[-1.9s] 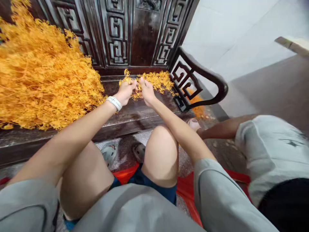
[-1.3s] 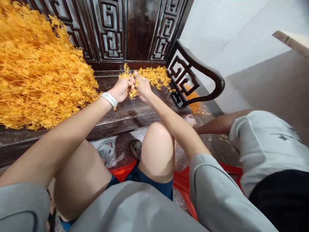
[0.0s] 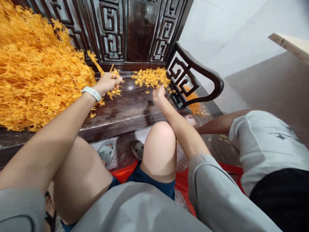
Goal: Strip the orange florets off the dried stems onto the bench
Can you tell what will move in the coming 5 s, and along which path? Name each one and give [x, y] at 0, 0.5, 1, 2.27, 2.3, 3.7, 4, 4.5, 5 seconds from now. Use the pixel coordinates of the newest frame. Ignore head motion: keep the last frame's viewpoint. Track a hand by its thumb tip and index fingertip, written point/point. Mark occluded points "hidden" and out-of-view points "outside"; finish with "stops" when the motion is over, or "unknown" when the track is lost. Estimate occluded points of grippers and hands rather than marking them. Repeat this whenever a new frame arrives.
orange dried flower stem: [108, 79] [127, 77] [123, 75] [120, 72] [120, 72] [113, 70] [114, 70] [116, 71] [116, 71]
left hand: [121, 78]/[121, 82] [132, 90]/[129, 92] [135, 82]/[133, 80] [130, 73]/[127, 74] [129, 72]/[127, 73] [117, 70]/[114, 68] [118, 69]/[118, 64] [120, 72]/[118, 68] [119, 71]/[117, 67]

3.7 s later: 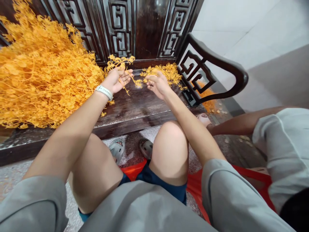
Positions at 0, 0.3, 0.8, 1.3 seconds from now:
right hand: [147, 71]/[150, 74] [156, 73]/[156, 78] [156, 78]/[159, 75] [141, 81]/[142, 78]

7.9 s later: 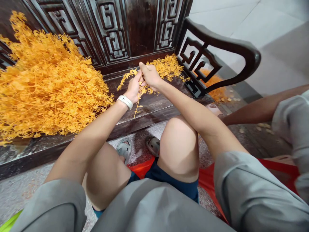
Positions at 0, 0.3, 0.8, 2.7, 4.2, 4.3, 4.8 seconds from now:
orange dried flower stem: [137, 84] [138, 84] [138, 84] [143, 83] [142, 94] stops
left hand: [138, 61]/[143, 80] [141, 62]/[148, 78] [135, 58]/[146, 72] [147, 100]/[143, 95] [142, 76]/[140, 78] [140, 79]/[136, 78] [139, 79]/[135, 76]
right hand: [139, 55]/[139, 73] [138, 55]/[143, 71] [140, 47]/[147, 67] [159, 47]/[151, 66] [136, 55]/[142, 73] [134, 53]/[139, 73] [137, 47]/[139, 69]

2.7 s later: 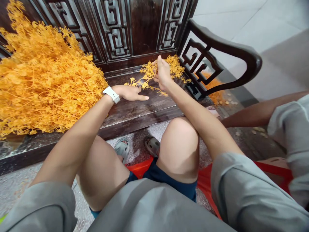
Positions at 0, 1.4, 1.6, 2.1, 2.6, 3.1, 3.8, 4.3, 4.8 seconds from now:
orange dried flower stem: [145, 82] [143, 94] [144, 93] [143, 94] [146, 105] [135, 83] [137, 79] [137, 79] [142, 80]
left hand: [148, 100]/[144, 94] [144, 75]/[142, 77] [143, 79]/[139, 77] [141, 79]/[138, 75] [153, 68]/[152, 69] [127, 53]/[128, 57] [134, 45]/[139, 64] [139, 46]/[137, 67] [131, 38]/[137, 58]
right hand: [163, 46]/[153, 66] [140, 54]/[144, 73] [138, 51]/[142, 72] [141, 45]/[142, 68] [137, 72]/[147, 79] [153, 55]/[155, 69] [139, 62]/[144, 66] [137, 63]/[140, 68] [156, 83]/[157, 84]

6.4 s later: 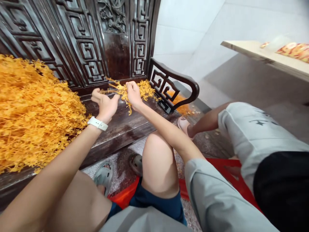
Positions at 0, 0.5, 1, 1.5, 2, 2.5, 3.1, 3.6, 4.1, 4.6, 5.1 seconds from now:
orange dried flower stem: [122, 90] [115, 91] [118, 81] [102, 87] [95, 84] [113, 86] [112, 88] [99, 83] [105, 84] [106, 93] [112, 96]
right hand: [126, 79]/[128, 87] [117, 75]/[125, 89] [129, 69]/[132, 84] [138, 78]/[137, 81] [119, 83]/[116, 90] [114, 80]/[116, 92] [111, 78]/[116, 93] [120, 89]/[126, 95] [118, 83]/[117, 86] [115, 81]/[119, 92] [115, 77]/[120, 89]

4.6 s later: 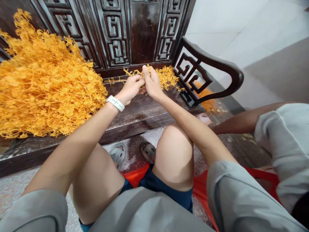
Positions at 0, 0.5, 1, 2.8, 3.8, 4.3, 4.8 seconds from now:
orange dried flower stem: [131, 76] [137, 80] [142, 78] [178, 99] [150, 122] [127, 110] [192, 126]
left hand: [146, 80]/[144, 83] [147, 72]/[145, 78] [148, 67]/[147, 77] [166, 113]/[167, 117] [134, 113]/[136, 120] [120, 105]/[129, 88] unknown
right hand: [143, 63]/[144, 76] [145, 57]/[146, 74] [150, 53]/[148, 72] unknown

